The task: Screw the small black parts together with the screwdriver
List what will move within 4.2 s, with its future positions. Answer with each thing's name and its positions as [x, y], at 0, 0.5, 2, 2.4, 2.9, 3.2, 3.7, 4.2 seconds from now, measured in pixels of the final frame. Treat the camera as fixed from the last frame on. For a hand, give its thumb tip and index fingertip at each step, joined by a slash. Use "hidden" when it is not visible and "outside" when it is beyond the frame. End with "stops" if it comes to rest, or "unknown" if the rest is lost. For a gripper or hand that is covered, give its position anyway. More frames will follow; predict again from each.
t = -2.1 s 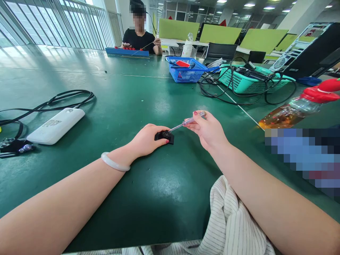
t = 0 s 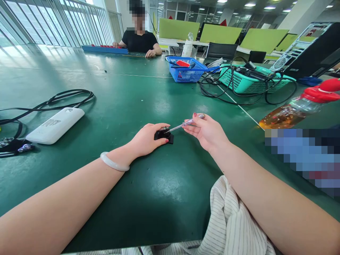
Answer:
clear-handled screwdriver: [186, 123] [190, 118] [186, 124] [185, 126] [186, 129] [179, 131] [182, 127] [201, 111]
left hand: [167, 139]/[169, 126] [167, 139]/[166, 121] [166, 143]/[170, 128] [167, 146]/[172, 129] [168, 146]/[172, 130] [168, 145]/[174, 131] [168, 144]/[174, 131] [162, 129]/[165, 119]
right hand: [192, 113]/[194, 117] [196, 107]/[201, 112] [185, 120]/[183, 111] [182, 125]/[183, 117] [182, 130]/[184, 121] [175, 133]/[174, 127] [177, 127]/[176, 120] [204, 107]/[208, 99]

